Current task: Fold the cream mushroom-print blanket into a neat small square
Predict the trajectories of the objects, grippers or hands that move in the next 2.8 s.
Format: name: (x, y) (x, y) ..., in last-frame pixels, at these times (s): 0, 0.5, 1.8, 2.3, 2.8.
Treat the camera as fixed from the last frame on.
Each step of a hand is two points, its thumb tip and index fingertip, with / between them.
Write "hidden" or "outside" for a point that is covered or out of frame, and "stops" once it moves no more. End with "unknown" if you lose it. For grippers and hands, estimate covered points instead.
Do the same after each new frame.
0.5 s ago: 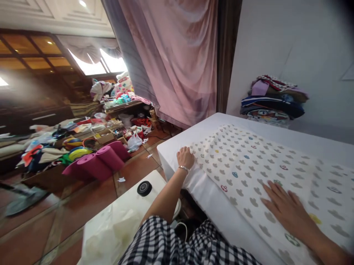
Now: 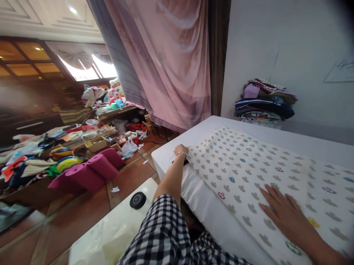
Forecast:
cream mushroom-print blanket: (279, 185) (311, 200) (350, 243) (321, 216) (302, 202)
left hand: (186, 149)/(185, 149) (276, 194)/(275, 191) (289, 161)/(287, 157) (252, 136)/(251, 138) (233, 140)/(232, 139)
right hand: (263, 207)/(259, 191) (296, 187)/(279, 178) unknown

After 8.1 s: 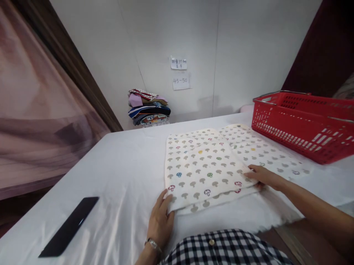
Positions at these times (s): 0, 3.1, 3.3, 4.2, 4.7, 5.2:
cream mushroom-print blanket: (216, 163) (235, 157) (232, 151) (200, 120) (167, 121) (172, 149)
left hand: (168, 211)/(172, 197) (200, 195)/(199, 183) (184, 177)/(183, 168) unknown
right hand: (244, 174)/(245, 171) (304, 145)/(306, 140) (303, 130)/(304, 124) (244, 77)/(243, 76) (223, 124)/(222, 121) (223, 161)/(223, 161)

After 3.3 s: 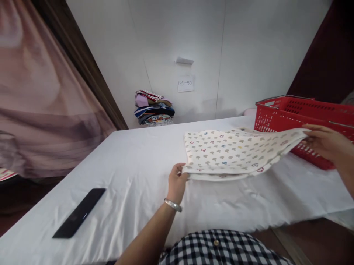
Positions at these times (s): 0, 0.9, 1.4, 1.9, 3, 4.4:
cream mushroom-print blanket: (232, 152) (202, 121) (171, 121) (175, 147) (176, 154) (181, 163)
right hand: (303, 134)/(304, 128) (246, 81)/(245, 80) (225, 125)/(224, 123) (224, 161)/(224, 162) (219, 162)/(217, 165) (202, 132)/(202, 133)

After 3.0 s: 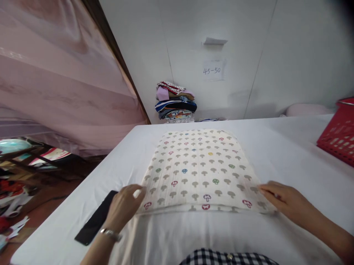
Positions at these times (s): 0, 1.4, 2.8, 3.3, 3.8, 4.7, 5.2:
cream mushroom-print blanket: (198, 167) (201, 169) (200, 170) (200, 170) (206, 172) stops
left hand: (145, 190)/(144, 190) (184, 176)/(184, 165) (185, 176)/(185, 165) unknown
right hand: (260, 192)/(255, 192) (230, 135)/(230, 136) (226, 133)/(230, 133) (228, 128)/(231, 129) (230, 128)/(232, 130) (217, 137)/(218, 135) (219, 138)/(219, 135)

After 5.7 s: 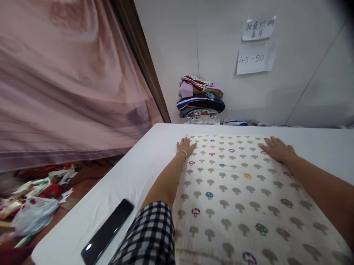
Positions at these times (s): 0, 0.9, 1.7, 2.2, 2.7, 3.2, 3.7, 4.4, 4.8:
cream mushroom-print blanket: (237, 190) (230, 187) (224, 193) (228, 193) (226, 190) (225, 189) (228, 190) (229, 192) (227, 190)
left hand: (196, 144)/(191, 139) (202, 194)/(201, 178) outside outside/(345, 247) (330, 223)/(322, 220) (321, 219)/(319, 219) (329, 221)/(326, 221) (349, 228)/(325, 222) (326, 218)/(315, 214)

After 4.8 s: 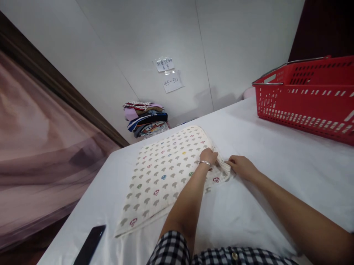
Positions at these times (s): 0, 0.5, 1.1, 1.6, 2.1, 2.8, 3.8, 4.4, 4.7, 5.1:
right hand: (228, 162)/(229, 166) (225, 162)/(227, 165) (221, 164)/(222, 164) (223, 162)/(222, 163) (215, 148)/(217, 148) (210, 141)/(209, 141) (206, 132)/(207, 133) (209, 137)/(209, 133) (216, 147)/(214, 139) (217, 150)/(213, 143)

